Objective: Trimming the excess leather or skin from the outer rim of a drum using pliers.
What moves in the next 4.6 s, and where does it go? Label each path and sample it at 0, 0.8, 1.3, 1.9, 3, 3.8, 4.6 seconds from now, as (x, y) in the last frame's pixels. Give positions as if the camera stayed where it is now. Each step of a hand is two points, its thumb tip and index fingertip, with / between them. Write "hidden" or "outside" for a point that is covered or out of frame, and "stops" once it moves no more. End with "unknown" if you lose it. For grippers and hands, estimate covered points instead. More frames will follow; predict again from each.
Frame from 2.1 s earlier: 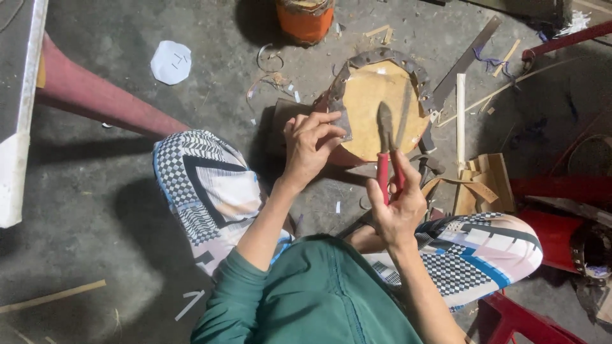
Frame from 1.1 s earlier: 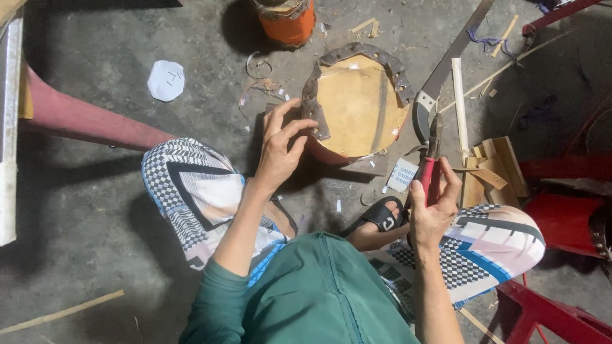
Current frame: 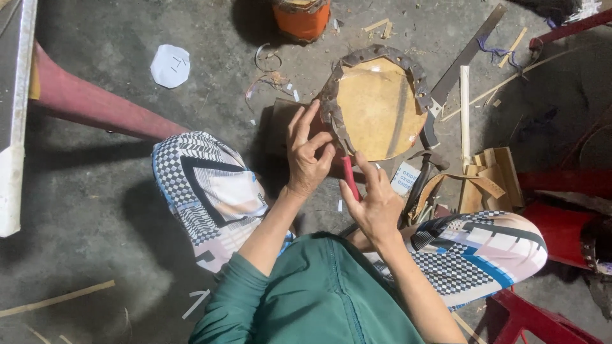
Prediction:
red-handled cutting pliers: (348, 156) (346, 156) (368, 157) (356, 157) (353, 154) (384, 160) (347, 159)
left hand: (335, 140)/(337, 139) (329, 145)/(334, 143) (328, 140)/(341, 135) (337, 142)/(336, 143) (339, 141)/(338, 141) (336, 136)/(339, 136) (338, 109)/(330, 77)
right hand: (340, 182)/(357, 154) (340, 183)/(357, 159) (353, 185)/(379, 156) (346, 185)/(367, 158) (340, 180)/(362, 156) (364, 187)/(397, 158) (338, 185)/(357, 159)

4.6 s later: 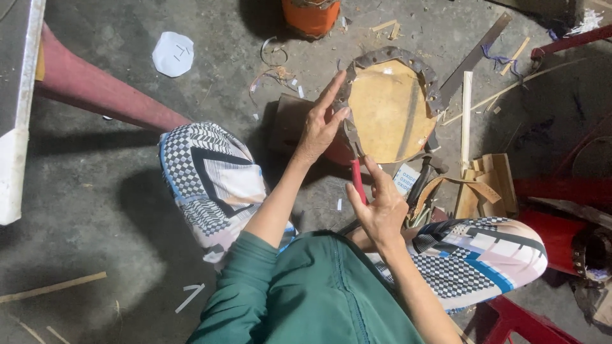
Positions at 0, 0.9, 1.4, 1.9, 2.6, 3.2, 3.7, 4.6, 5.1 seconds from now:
red-handled cutting pliers: (358, 158) (367, 158) (396, 168) (365, 165) (476, 89) (457, 94) (452, 97) (478, 104) (371, 165)
left hand: (350, 107)/(344, 74) (350, 110)/(345, 78) (349, 110)/(344, 77) (349, 111)/(343, 77) (365, 70)/(360, 41) (363, 68)/(372, 48) (364, 67)/(379, 48) (362, 75)/(356, 43) (348, 112)/(336, 72)
right hand: (346, 184)/(367, 158) (356, 185)/(378, 160) (370, 196)/(410, 166) (347, 189)/(374, 162) (439, 115)/(460, 101) (427, 120)/(460, 108) (423, 126)/(458, 112) (442, 125)/(476, 119) (359, 185)/(386, 160)

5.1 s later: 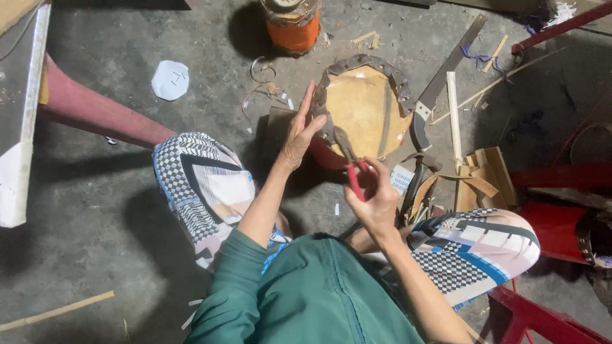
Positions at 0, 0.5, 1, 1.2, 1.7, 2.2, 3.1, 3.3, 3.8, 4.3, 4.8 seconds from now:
red-handled cutting pliers: (352, 162) (346, 158) (400, 154) (424, 151) (416, 154) (347, 159) (339, 158) (357, 159) (381, 169) (340, 159) (368, 156)
left hand: (325, 115)/(312, 80) (327, 117)/(315, 81) (316, 122)/(315, 105) (327, 143)/(328, 135) (329, 142)/(329, 140) (328, 143)/(324, 133) (321, 118)/(313, 88) stops
right hand: (343, 183)/(365, 156) (341, 179)/(357, 157) (376, 172)/(408, 152) (400, 169)/(436, 154) (392, 174)/(426, 157) (339, 181)/(362, 155) (333, 184)/(348, 158) (344, 181)/(370, 151) (358, 188)/(395, 166) (336, 186)/(346, 160) (351, 184)/(378, 153)

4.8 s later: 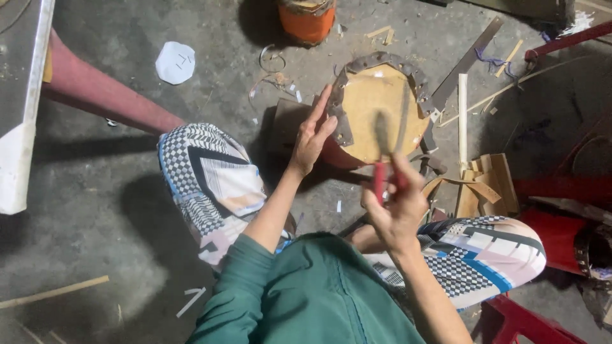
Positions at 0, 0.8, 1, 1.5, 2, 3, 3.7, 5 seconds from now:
red-handled cutting pliers: (384, 159) (399, 160) (352, 162) (388, 162) (352, 161) (383, 181) (393, 189) (398, 166)
right hand: (363, 186)/(395, 156) (374, 181)/(413, 152) (348, 192)/(362, 161) (370, 190)/(402, 158) (349, 192)/(362, 157) (369, 190)/(384, 168) (382, 186)/(389, 189) (373, 186)/(406, 153)

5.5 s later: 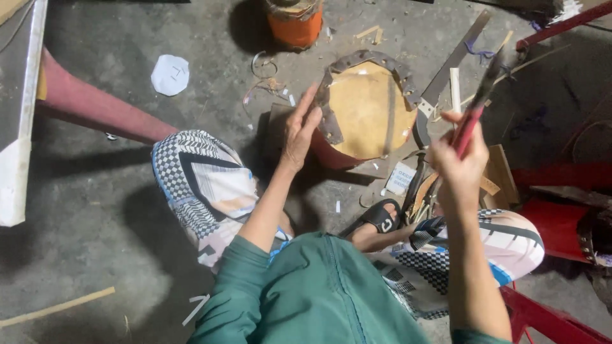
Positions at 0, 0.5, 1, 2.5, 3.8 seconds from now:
red-handled cutting pliers: (475, 107) (455, 86) (438, 88) (429, 94) (427, 95)
left hand: (320, 108)/(313, 84) (335, 90)/(331, 60) (340, 74)/(336, 53) (338, 77)/(340, 56) (331, 85)/(332, 62)
right hand: (431, 141)/(444, 117) (417, 110)/(435, 95) (408, 113)/(429, 103) stops

